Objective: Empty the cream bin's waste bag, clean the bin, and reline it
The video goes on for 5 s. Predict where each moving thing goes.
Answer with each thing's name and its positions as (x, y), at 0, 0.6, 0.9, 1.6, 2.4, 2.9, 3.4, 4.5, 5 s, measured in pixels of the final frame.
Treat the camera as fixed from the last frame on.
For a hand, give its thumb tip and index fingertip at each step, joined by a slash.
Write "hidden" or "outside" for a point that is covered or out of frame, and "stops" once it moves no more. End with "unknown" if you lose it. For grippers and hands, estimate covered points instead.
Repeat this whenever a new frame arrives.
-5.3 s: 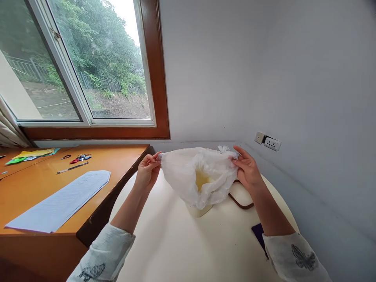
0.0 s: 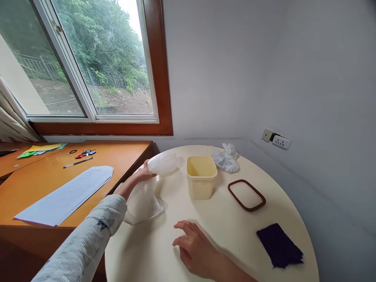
empty white plastic bag: (147, 192) (150, 191) (150, 189) (142, 186) stops
white plastic bag with waste: (227, 160) (227, 160) (227, 160) (227, 160) (227, 160) (222, 158) (226, 146) (218, 198) (202, 202)
left hand: (157, 172)/(149, 161) (163, 177)/(158, 173) (164, 176)/(158, 172) (182, 183)/(182, 175) (194, 191)/(183, 173) (194, 192)/(184, 174) (195, 193)/(184, 175) (214, 182)/(211, 181) (199, 182)/(201, 186)
right hand: (184, 249)/(174, 249) (186, 244)/(176, 242) (184, 243)/(176, 241) (188, 239)/(189, 240) (229, 162)/(227, 158) (224, 157)/(225, 153) (233, 145)/(235, 140) (234, 184)/(227, 182) (213, 186)/(211, 186)

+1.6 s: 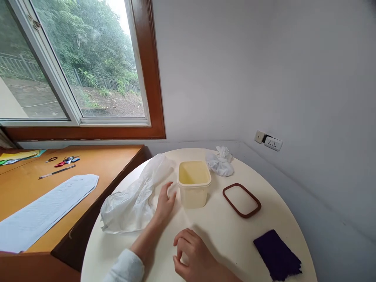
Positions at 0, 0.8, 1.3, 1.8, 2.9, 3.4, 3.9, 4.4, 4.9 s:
white plastic bag with waste: (220, 163) (220, 163) (216, 163) (219, 150) (211, 213) (193, 219) (186, 215) (186, 212) (185, 208)
left hand: (173, 192)/(173, 183) (186, 201)/(174, 182) (186, 202)/(176, 183) (187, 203)/(176, 183) (206, 195)/(203, 193) (190, 196)/(192, 199) (188, 192)/(188, 192) (184, 193)/(186, 194) (181, 187)/(183, 190)
right hand: (179, 259)/(180, 261) (222, 167)/(220, 163) (218, 162)/(219, 157) (226, 150)/(228, 144) (228, 197)/(221, 194) (206, 199)/(203, 200) (199, 191)/(203, 195) (197, 193)/(201, 197) (192, 189)/(186, 189)

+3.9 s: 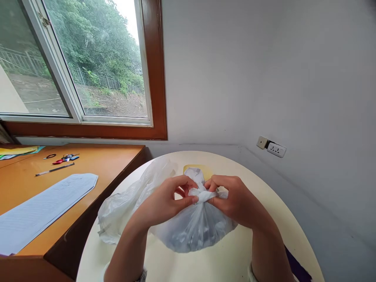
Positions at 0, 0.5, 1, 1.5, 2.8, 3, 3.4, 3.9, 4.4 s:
white plastic bag with waste: (197, 221) (195, 217) (195, 213) (191, 215) (186, 213) (186, 213) (185, 211) (186, 203) (183, 208)
left hand: (198, 196)/(199, 196) (193, 197)/(195, 198) (190, 190)/(191, 193) (184, 193)/(187, 197) (185, 184)/(186, 188) (186, 183)/(187, 187) (184, 182)/(185, 185) (182, 176)/(180, 179) (185, 179)/(183, 181)
right hand: (210, 196)/(215, 199) (207, 198)/(212, 201) (201, 192)/(195, 192) (195, 193)/(198, 201) (193, 201)/(207, 207) (196, 191)/(199, 195) (189, 193)/(196, 196) (197, 181)/(199, 187) (188, 189)/(192, 193)

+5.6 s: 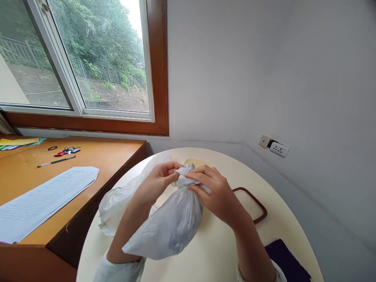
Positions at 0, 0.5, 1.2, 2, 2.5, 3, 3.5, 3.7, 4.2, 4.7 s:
white plastic bag with waste: (172, 221) (180, 235) (161, 225) (185, 223) (180, 218) (175, 216) (179, 219) (175, 226) (185, 214) (182, 206)
left hand: (186, 171)/(186, 174) (185, 183)/(183, 187) (181, 178)/(182, 182) (177, 180)/(178, 184) (175, 187)/(179, 191) (167, 179)/(172, 183) (178, 187)/(183, 191) (183, 192)/(193, 197) (192, 184)/(198, 167) (188, 171)/(187, 161)
right hand: (192, 186)/(184, 177) (199, 188)/(194, 192) (191, 198)/(189, 201) (199, 196)/(196, 197) (196, 206)/(189, 201) (212, 167)/(208, 170) (220, 159)/(216, 157) (222, 160)/(221, 161) (226, 161)/(229, 152) (235, 156)/(238, 149)

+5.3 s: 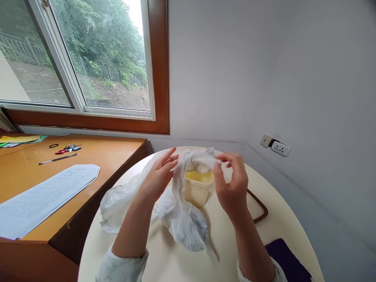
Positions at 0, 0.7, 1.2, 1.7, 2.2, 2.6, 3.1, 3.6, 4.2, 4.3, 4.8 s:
white plastic bag with waste: (184, 210) (186, 215) (186, 213) (179, 205) (190, 194) (193, 196) (192, 193) (189, 194) (191, 187) (191, 187) (190, 182)
left hand: (178, 158)/(178, 147) (183, 182)/(182, 184) (185, 189)/(178, 189) (185, 181)/(176, 176) (171, 163)/(170, 164) (174, 167)/(171, 164) (174, 165)/(173, 166) (169, 161)/(173, 162) (152, 154)/(153, 148) (153, 154)/(152, 148) (149, 155)/(140, 143)
right hand: (214, 167)/(211, 159) (188, 188)/(188, 187) (193, 189)/(193, 188) (200, 180)/(204, 177) (219, 170)/(222, 165) (219, 172)/(220, 166) (233, 159)/(234, 154) (228, 161)/(230, 150) (246, 155)/(251, 144) (245, 155)/(249, 144) (246, 155)/(254, 140)

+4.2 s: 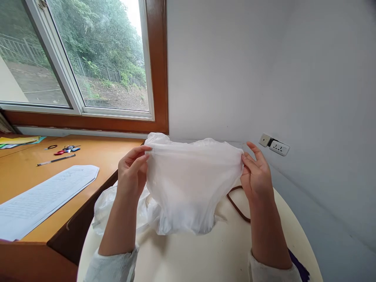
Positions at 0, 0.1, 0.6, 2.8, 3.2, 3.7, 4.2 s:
white plastic bag with waste: (189, 186) (189, 186) (187, 182) (183, 230) (183, 228) (185, 236) (197, 181)
left hand: (150, 154)/(150, 148) (150, 154)/(150, 148) (147, 155)/(137, 143) (157, 237)/(163, 236) (162, 231)/(164, 232) unknown
right hand: (244, 155)/(248, 143) (243, 155)/(246, 143) (243, 155)/(252, 140) (210, 240)/(203, 244) (209, 234)/(203, 230) (214, 233)/(210, 235) (232, 177)/(227, 173)

